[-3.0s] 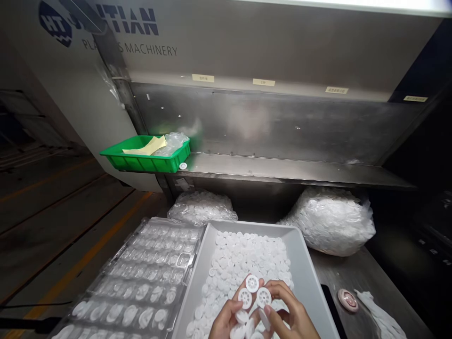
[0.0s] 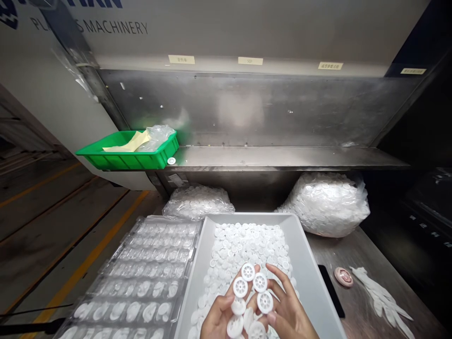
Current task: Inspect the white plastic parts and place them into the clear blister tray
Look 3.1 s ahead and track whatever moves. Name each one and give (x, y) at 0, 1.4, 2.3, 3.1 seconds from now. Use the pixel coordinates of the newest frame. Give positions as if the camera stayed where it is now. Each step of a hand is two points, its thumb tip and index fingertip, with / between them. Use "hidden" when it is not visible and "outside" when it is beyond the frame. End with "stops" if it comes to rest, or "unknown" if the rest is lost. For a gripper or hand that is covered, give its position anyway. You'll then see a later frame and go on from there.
left hand: (235, 290)/(251, 267) (239, 296)/(250, 269) (240, 293)/(249, 268) (247, 299)/(242, 266)
right hand: (273, 309)/(267, 268) (268, 302)/(263, 306) (269, 293)/(267, 309) (271, 289)/(260, 296)

